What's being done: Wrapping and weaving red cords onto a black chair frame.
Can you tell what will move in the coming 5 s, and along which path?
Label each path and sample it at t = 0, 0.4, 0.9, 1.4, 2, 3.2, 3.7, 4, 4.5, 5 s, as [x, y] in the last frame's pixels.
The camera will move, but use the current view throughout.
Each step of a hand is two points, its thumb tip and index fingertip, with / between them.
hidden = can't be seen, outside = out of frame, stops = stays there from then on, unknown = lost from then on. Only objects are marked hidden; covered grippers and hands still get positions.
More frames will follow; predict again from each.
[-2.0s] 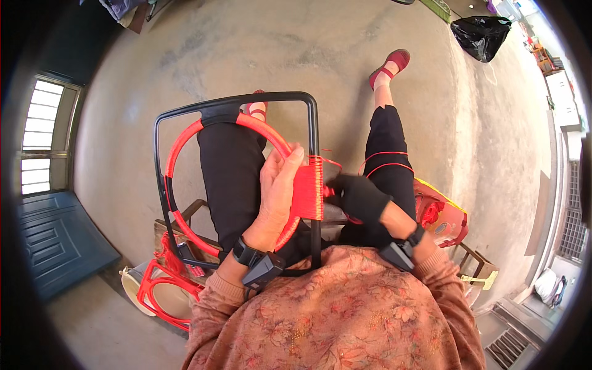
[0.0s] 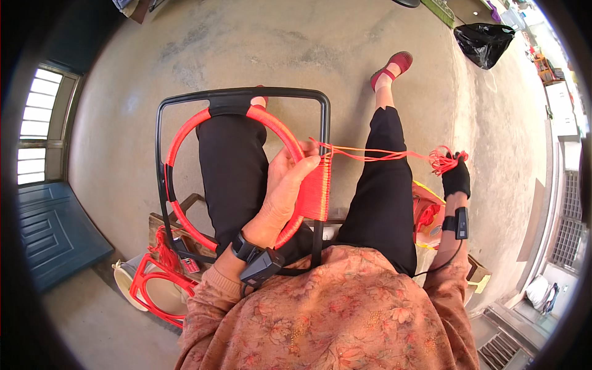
bundle of red cord: [444, 161] [374, 159] [406, 172] [362, 165] [348, 166] [457, 175] [373, 115] [311, 114] [314, 109] [483, 188]
left hand: [315, 158]/[315, 147] [308, 153]/[309, 150] [312, 147]/[317, 144] [315, 147]/[319, 149] [323, 164]/[323, 168] [307, 154]/[313, 160] [308, 149]/[309, 143] [304, 145]/[306, 134] [310, 149]/[322, 156] [322, 156]/[320, 159]
right hand: [458, 156]/[450, 153] [368, 150]/[361, 146] [406, 159]/[403, 160] [353, 155]/[347, 165] [333, 164]/[334, 169] [467, 160]/[465, 161] [378, 116]/[377, 97] [328, 159]/[321, 139] [328, 139]/[315, 142] [491, 170]/[487, 154]

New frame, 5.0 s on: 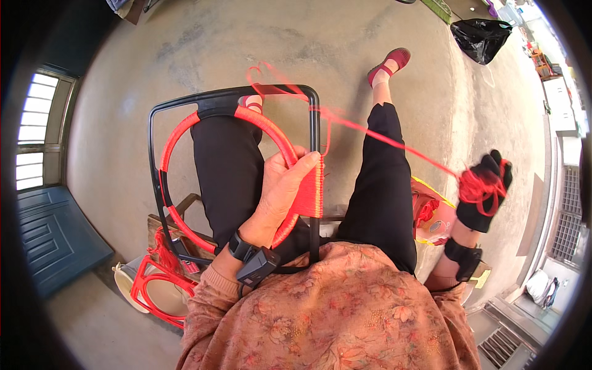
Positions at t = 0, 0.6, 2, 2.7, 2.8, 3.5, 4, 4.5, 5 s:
bundle of red cord: [481, 184] [353, 145] [377, 194] [300, 135] [301, 135] [456, 163] [371, 174] [405, 156] [390, 102]
left hand: [318, 155]/[317, 158] [322, 163]/[323, 164] [312, 150]/[310, 153] [313, 151]/[314, 143] [315, 151]/[315, 140] [319, 158]/[314, 145] [318, 155]/[315, 147] [316, 150]/[318, 153] [313, 147]/[307, 139]
right hand: [490, 166]/[485, 151] [337, 145]/[339, 145] [389, 214]/[382, 192] [313, 140]/[316, 111] [309, 146]/[314, 124] [466, 150]/[462, 150] [362, 171]/[362, 178] [424, 141]/[416, 139] [395, 116]/[397, 102]

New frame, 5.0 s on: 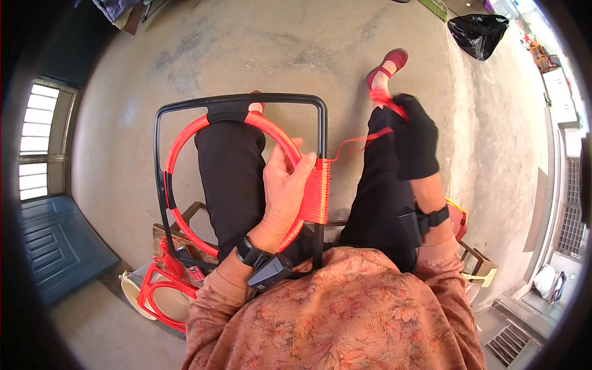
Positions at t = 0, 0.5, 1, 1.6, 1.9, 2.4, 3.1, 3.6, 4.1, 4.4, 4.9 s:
bundle of red cord: [388, 104] [318, 127] [419, 146] [390, 161] [376, 164] [403, 165] [316, 122] [387, 165] [437, 164] [353, 173] [373, 164]
left hand: [313, 153]/[307, 145] [314, 152]/[323, 147] [322, 158]/[321, 160] [324, 160]/[319, 155] [318, 157]/[314, 148] [318, 156]/[318, 157] [317, 154]/[306, 140] [312, 154]/[298, 141] [317, 155]/[316, 152] [317, 153]/[314, 149] [320, 155]/[321, 159]
right hand: [394, 118]/[395, 103] [356, 135]/[359, 113] [448, 128]/[438, 121] [390, 154]/[382, 146] [366, 157]/[362, 167] [408, 142]/[400, 152] [323, 131]/[309, 124] [411, 171]/[403, 156] [439, 146]/[433, 136] [345, 163]/[342, 168] [384, 129]/[376, 143]

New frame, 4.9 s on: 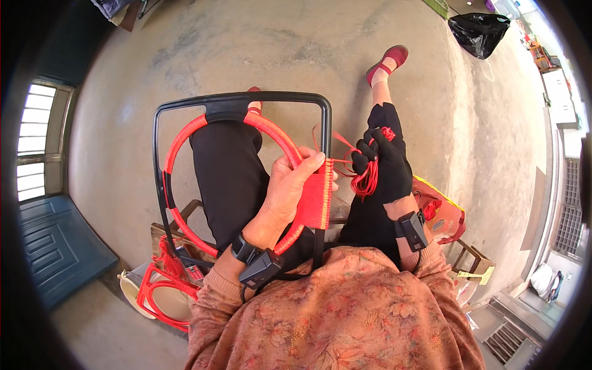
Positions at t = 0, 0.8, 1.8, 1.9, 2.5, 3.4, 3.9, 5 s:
black chair frame with red ring: [240, 183] [239, 187] [231, 169] stops
bundle of red cord: [372, 163] [346, 166] [486, 202] [488, 202] [470, 176] [491, 160] [442, 144] [419, 146]
left hand: [318, 154]/[319, 159] [319, 166]/[319, 170] [356, 177]/[364, 148] [352, 185]/[358, 161] [210, 119]/[212, 140] [236, 105]/[229, 96] [350, 158]/[354, 150] [364, 182]/[359, 184]
right hand: [384, 128]/[375, 142] [329, 162]/[329, 168] [511, 183]/[499, 170] [513, 184]/[502, 171] [493, 174]/[486, 165] [519, 152]/[506, 144] [477, 130]/[449, 124] [445, 122]/[422, 118]

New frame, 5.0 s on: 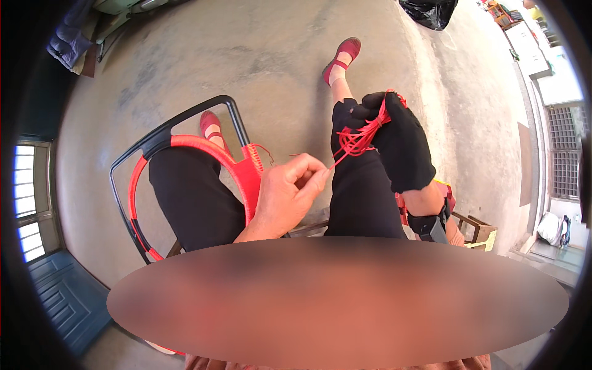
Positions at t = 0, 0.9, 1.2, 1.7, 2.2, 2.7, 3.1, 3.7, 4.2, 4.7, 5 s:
bundle of red cord: [370, 128] [446, 126] [498, 143] [449, 111] [393, 93] [400, 111] [341, 123] [291, 131] [302, 138] [363, 115] [358, 116]
left hand: [323, 174]/[320, 177] [234, 138]/[232, 148] [185, 132]/[184, 136] [247, 130]/[244, 118] [343, 166]/[338, 126] [298, 147]/[293, 132] [299, 141]/[288, 119] [288, 134]/[286, 136] [284, 133]/[291, 132] [305, 141]/[326, 157] [319, 161]/[321, 162]
right hand: [392, 97]/[367, 99] [467, 104]/[453, 104] [513, 128]/[505, 127] [474, 88]/[454, 87] [437, 36]/[389, 38] [417, 77]/[394, 80] [333, 139]/[325, 108] [352, 119]/[351, 98] [312, 153]/[304, 137] [381, 101]/[353, 102] [375, 106]/[358, 101]

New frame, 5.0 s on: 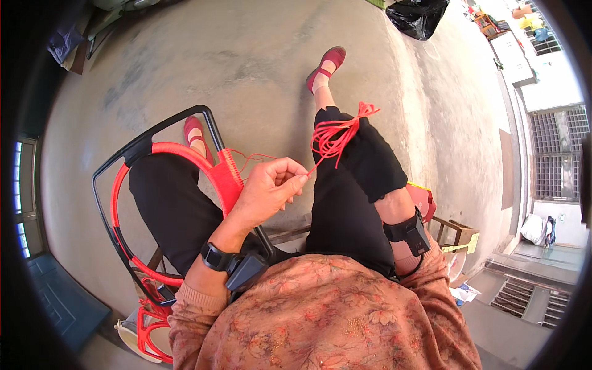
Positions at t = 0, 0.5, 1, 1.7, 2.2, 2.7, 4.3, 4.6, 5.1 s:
bundle of red cord: [346, 132] [351, 137] [313, 197] [313, 164] [306, 156] [283, 165] [311, 221] [316, 218] [315, 166]
left hand: [306, 178]/[307, 179] [308, 189]/[306, 190] [296, 167]/[296, 168] [309, 183]/[307, 186] [307, 185]/[304, 186] [292, 168]/[296, 182] [305, 181]/[304, 184] [307, 187]/[304, 191] [310, 194]/[305, 198]
right hand: [364, 122]/[346, 117] [350, 138]/[339, 126] [329, 193]/[322, 190] [327, 176]/[321, 170] [324, 163]/[323, 160] [315, 172]/[307, 165] [334, 196]/[327, 192] [334, 197]/[327, 194] [339, 178]/[335, 175]

